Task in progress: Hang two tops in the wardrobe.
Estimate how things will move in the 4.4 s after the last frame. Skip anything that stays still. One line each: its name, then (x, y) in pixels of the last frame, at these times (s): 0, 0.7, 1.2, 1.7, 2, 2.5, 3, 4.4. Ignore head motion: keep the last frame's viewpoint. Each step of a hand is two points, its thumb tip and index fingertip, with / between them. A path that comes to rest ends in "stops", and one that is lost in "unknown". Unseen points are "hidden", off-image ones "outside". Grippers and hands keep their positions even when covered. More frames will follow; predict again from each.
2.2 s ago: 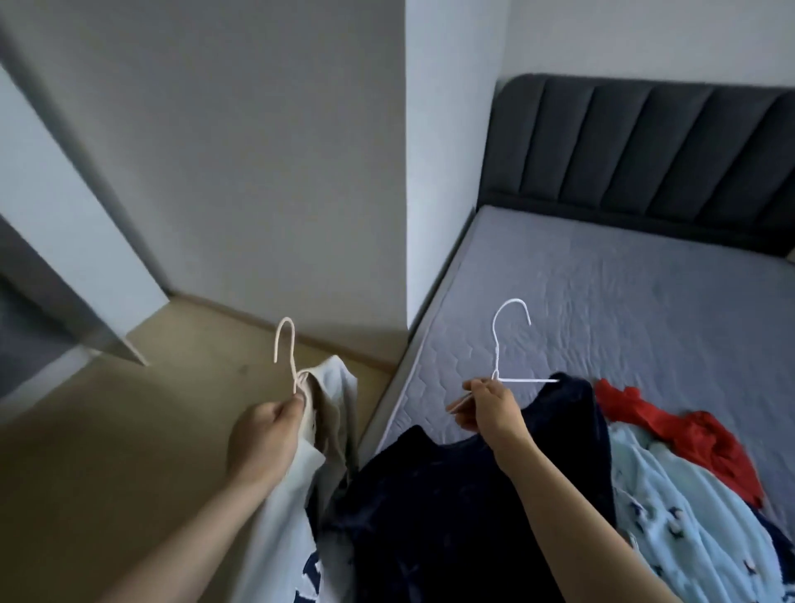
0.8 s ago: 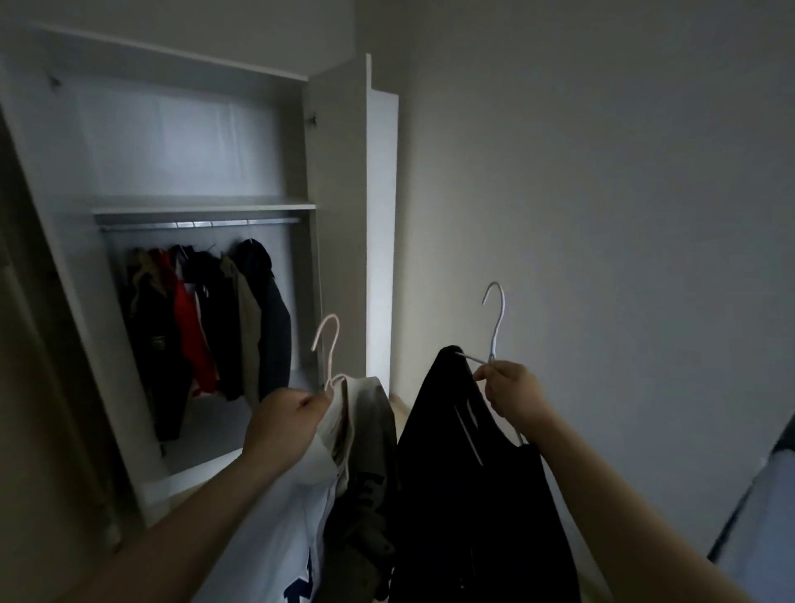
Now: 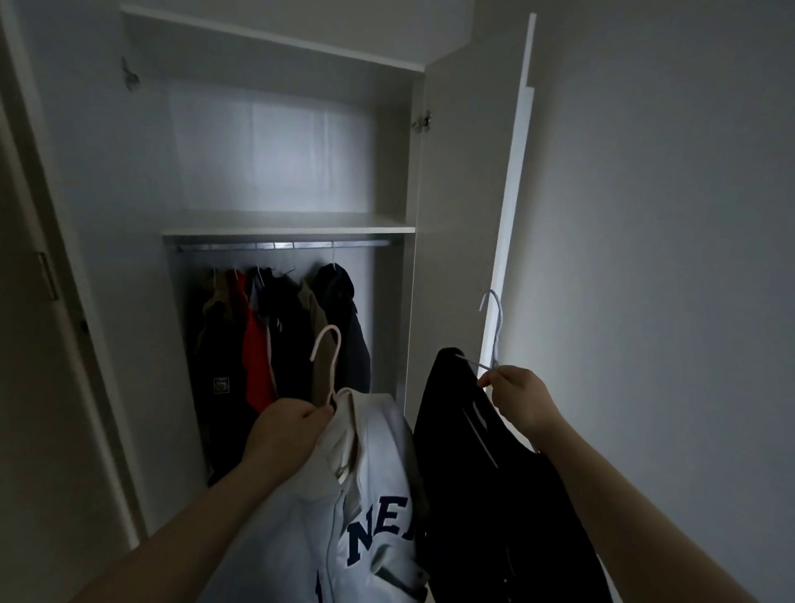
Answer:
dark navy top on white hanger: (497, 504) (443, 391) (419, 361) (400, 350) (393, 344) (387, 329) (383, 321) (378, 332)
white lettered jacket on pink hanger: (329, 522) (355, 373) (345, 340) (341, 340) (342, 340) (343, 331) (343, 327) (357, 352)
left hand: (328, 402)/(302, 435) (352, 325)/(340, 336) (339, 306)/(330, 316) (337, 304)/(328, 315) (335, 306)/(328, 315) (337, 302)/(331, 306) (339, 301)/(335, 306) (357, 317)/(346, 321)
right hand: (498, 378)/(477, 388) (439, 301)/(430, 306) (407, 287)/(400, 291) (385, 283)/(380, 287) (380, 278)/(372, 282) (369, 266)/(364, 267) (364, 263)/(361, 263) (405, 295)/(408, 294)

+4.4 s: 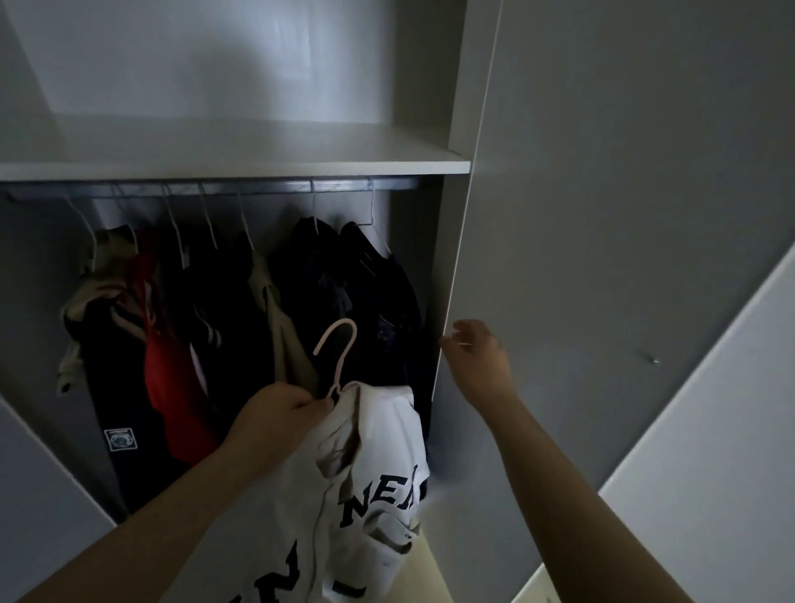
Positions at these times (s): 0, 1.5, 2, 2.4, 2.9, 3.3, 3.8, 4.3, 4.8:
white lettered jacket on pink hanger: (323, 516) outside outside outside outside outside (270, 569) (205, 509) (231, 473)
white wardrobe door with black knob: (596, 261) (596, 261) (590, 292) (549, 291) (462, 271) (407, 234) (377, 227) (366, 228) (368, 217)
left hand: (331, 398)/(299, 425) outside outside outside outside (284, 535)/outside (230, 457)/(191, 514) (207, 407)/(163, 446) (251, 381)/(211, 408)
right hand: (447, 338)/(452, 328) (731, 426)/(721, 392) (685, 388)/(682, 378) (612, 395)/(586, 369) (461, 365)/(452, 364) (337, 330)/(346, 330) (274, 283)/(287, 287) (258, 259)/(273, 262) (336, 272)/(346, 259)

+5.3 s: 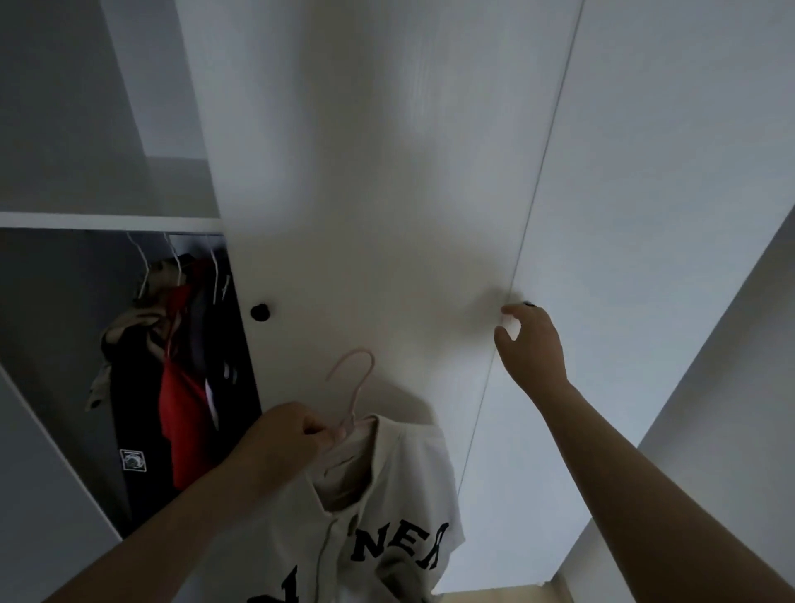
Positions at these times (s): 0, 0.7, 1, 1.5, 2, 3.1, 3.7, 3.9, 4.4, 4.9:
white lettered jacket on pink hanger: (342, 528) (416, 536) (413, 550) (424, 583) outside outside outside outside outside (681, 543)
white wardrobe door with black knob: (640, 274) (652, 284) (664, 301) (712, 337) outside outside stops
left hand: (352, 423)/(301, 444) (419, 433)/(385, 455) (427, 444)/(383, 465) (460, 484)/(404, 494) (599, 511)/(532, 515) outside/(752, 597) outside/(715, 561) (752, 549)/(724, 550) (589, 469)/(599, 471) (574, 415)/(581, 416)
right hand: (501, 329)/(502, 309) (530, 339)/(526, 312) (547, 355)/(548, 333) (620, 401)/(653, 405) outside outside outside outside outside (754, 426)/(759, 462)

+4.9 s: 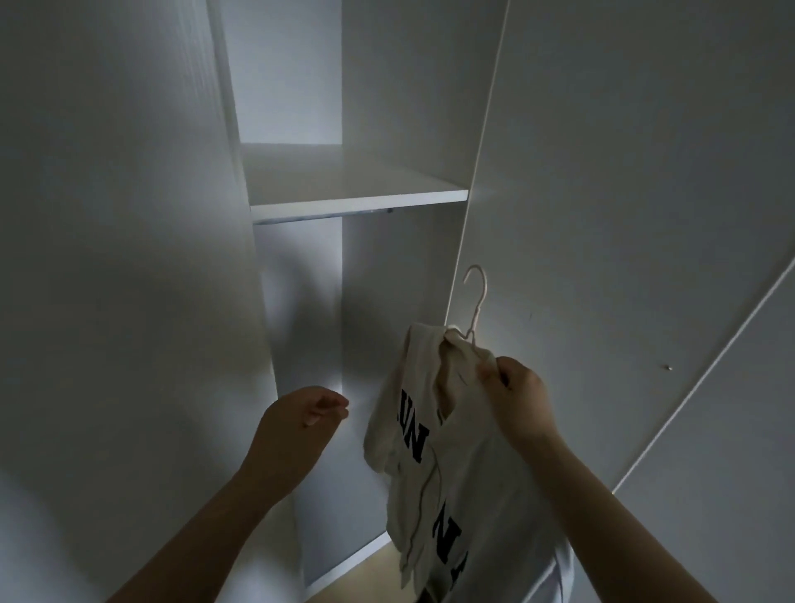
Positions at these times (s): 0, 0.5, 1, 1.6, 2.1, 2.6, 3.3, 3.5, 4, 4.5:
white lettered jacket on pink hanger: (460, 479) (426, 425) (402, 393) (376, 346) (358, 337) (370, 374) stops
left hand: (340, 407)/(347, 405) (353, 354)/(362, 352) (348, 315)/(356, 313) (336, 298)/(332, 291) (322, 292)/(320, 288) (329, 297)/(329, 292) (377, 326)/(380, 319) (417, 351)/(421, 342) (547, 415)/(534, 403) (690, 561)/(678, 548)
right hand: (484, 363)/(491, 392) (435, 317)/(449, 335) (410, 289)/(420, 304) (379, 259)/(381, 271) (361, 253)/(360, 264) (369, 263)/(374, 252) (432, 304)/(431, 293) (471, 319)/(468, 307) (605, 373)/(600, 358) (768, 496)/(758, 477)

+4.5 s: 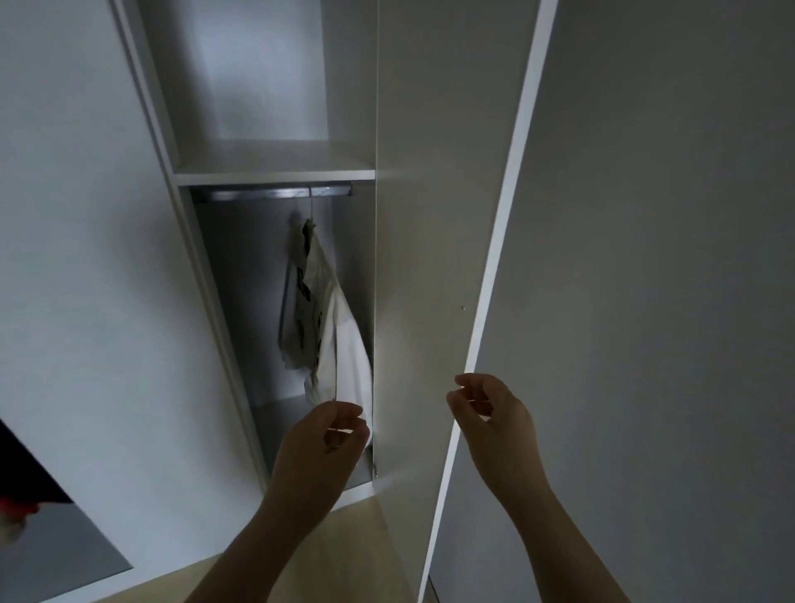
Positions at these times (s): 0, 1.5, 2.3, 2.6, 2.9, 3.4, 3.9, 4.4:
white wardrobe door with black knob: (435, 261) (391, 242) (296, 205) (285, 198) (269, 196) (258, 186) (133, 241) (133, 241)
left hand: (361, 418)/(360, 411) (303, 410)/(306, 404) (165, 356)/(163, 345) (136, 345)/(135, 334) (108, 328)/(108, 320) (101, 324)/(102, 315) (51, 337)/(51, 329) outside
right hand: (454, 392)/(454, 378) (388, 323)/(393, 312) (221, 281)/(236, 283) (204, 269)/(220, 271) (194, 256)/(209, 259) (198, 246)/(207, 252) (152, 278)/(163, 288) outside

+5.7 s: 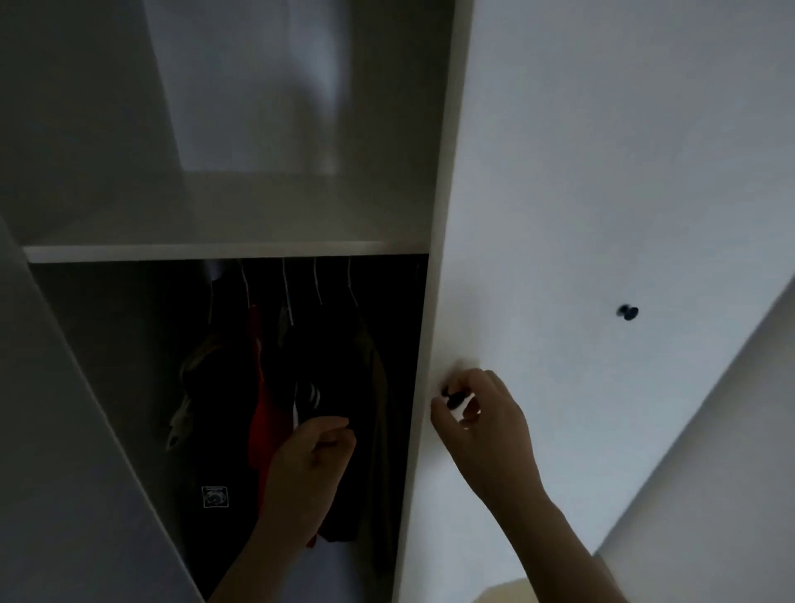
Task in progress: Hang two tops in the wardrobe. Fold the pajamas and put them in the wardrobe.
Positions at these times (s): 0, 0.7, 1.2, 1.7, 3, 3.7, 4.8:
white wardrobe door with black knob: (534, 311) (665, 352) (764, 371) (763, 362) hidden hidden hidden
left hand: (350, 437)/(352, 426) (479, 513)/(484, 498) (675, 550)/(682, 537) outside unknown
right hand: (433, 405)/(445, 399) (635, 517)/(666, 532) outside outside unknown

